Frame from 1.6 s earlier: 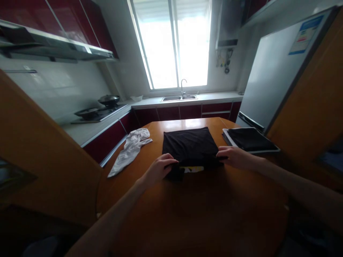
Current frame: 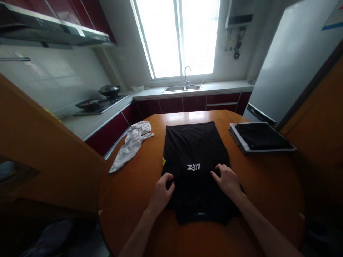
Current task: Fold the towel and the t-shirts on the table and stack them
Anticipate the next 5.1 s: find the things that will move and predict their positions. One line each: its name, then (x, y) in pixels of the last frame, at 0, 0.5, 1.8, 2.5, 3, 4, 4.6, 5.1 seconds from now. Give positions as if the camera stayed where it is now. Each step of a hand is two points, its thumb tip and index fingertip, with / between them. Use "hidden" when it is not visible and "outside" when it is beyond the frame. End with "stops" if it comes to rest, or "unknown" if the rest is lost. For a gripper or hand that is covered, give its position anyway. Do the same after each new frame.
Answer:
black printed t-shirt: (196, 170) (197, 172) (197, 170) (197, 176) (196, 177) (197, 180) (198, 186) (198, 186)
left hand: (172, 182)/(173, 180) (136, 182)/(133, 176) (178, 217)/(185, 218) (147, 183)/(145, 175) (143, 185)/(139, 188) (172, 239)/(177, 240) (162, 217)/(166, 214) (160, 142)/(159, 142)
right hand: (212, 172)/(215, 171) (262, 163)/(262, 169) (233, 211)/(232, 218) (259, 180)/(258, 175) (262, 176)/(266, 180) (241, 230)/(240, 233) (244, 221)/(242, 222) (222, 136)/(222, 138)

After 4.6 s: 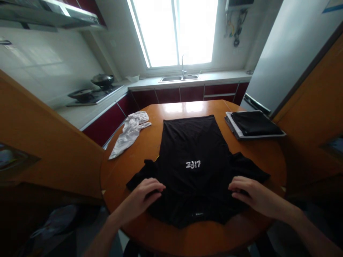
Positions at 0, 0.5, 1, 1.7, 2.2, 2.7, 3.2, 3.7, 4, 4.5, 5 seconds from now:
black printed t-shirt: (194, 168) (194, 168) (193, 164) (192, 156) stops
left hand: (160, 192)/(164, 190) (157, 130)/(156, 131) (165, 120)/(164, 121) (162, 110)/(161, 110) (166, 115)/(163, 115) (165, 116)/(165, 115) (178, 121)/(175, 118) (180, 119)/(176, 116) (189, 128)/(187, 122) (190, 138)/(190, 130) (194, 157)/(196, 147)
right hand: (232, 193)/(231, 194) (218, 124)/(217, 126) (210, 115)/(212, 113) unknown

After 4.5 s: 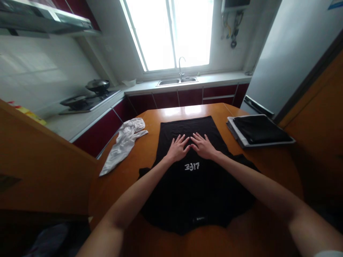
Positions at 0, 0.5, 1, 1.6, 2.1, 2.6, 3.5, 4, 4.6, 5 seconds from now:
left hand: (190, 148)/(190, 139) (196, 173)/(198, 160) (201, 184)/(203, 170) (200, 183)/(203, 170) (200, 182)/(203, 170) (200, 183)/(203, 170) (205, 228)/(205, 232) (175, 208)/(176, 187) (141, 191)/(138, 182) (134, 192)/(132, 196)
right hand: (191, 147)/(190, 139) (219, 166)/(213, 160) (236, 200)/(229, 188) (250, 199)/(250, 200) (253, 193)/(258, 191) (255, 197)/(261, 195) (228, 224)/(227, 228) (222, 218)/(216, 194) stops

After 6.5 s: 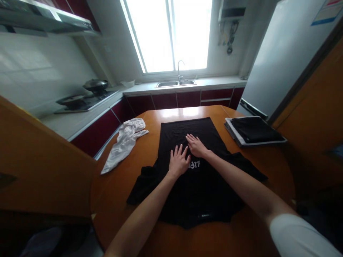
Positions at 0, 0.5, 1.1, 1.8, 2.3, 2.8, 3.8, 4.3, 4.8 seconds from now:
right hand: (189, 145)/(186, 137) (196, 129)/(197, 125) (180, 139)/(178, 132) (176, 121)/(176, 120) (172, 123)/(168, 130) (165, 123)/(161, 128) (185, 124)/(177, 131) (209, 113)/(203, 114) (229, 140)/(224, 141)

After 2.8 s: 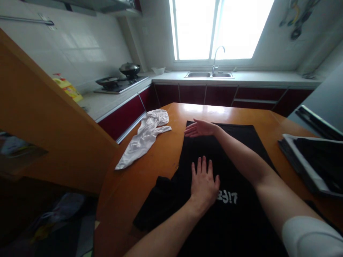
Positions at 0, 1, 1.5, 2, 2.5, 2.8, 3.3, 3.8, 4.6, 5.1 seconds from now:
black printed t-shirt: (225, 196) (225, 196) (220, 194) (220, 197) (222, 198) (219, 195) (216, 191) (217, 195) (216, 196) (223, 196)
right hand: (193, 121)/(187, 127) (221, 129)/(209, 136) (256, 120)/(247, 119) (305, 181)/(291, 177) (262, 204)/(263, 182) (291, 200)/(289, 185) (295, 196)/(292, 196) (301, 200)/(301, 203) outside outside

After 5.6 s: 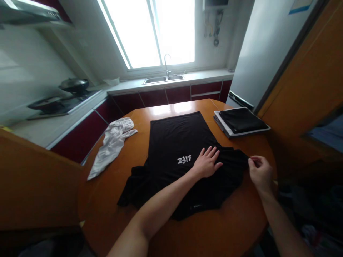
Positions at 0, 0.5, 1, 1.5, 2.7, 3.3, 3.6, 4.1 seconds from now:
left hand: (223, 164)/(221, 152) (207, 141)/(212, 150) (212, 161)/(215, 155) (202, 162)/(207, 152) (207, 149)/(211, 147) (213, 157)/(213, 145) (220, 154)/(218, 143) (213, 137)/(217, 135)
right hand: (250, 159)/(253, 159) (217, 160)/(213, 157) (228, 134)/(224, 134) (219, 140)/(214, 139) (238, 180)/(237, 181) (223, 183)/(224, 166) stops

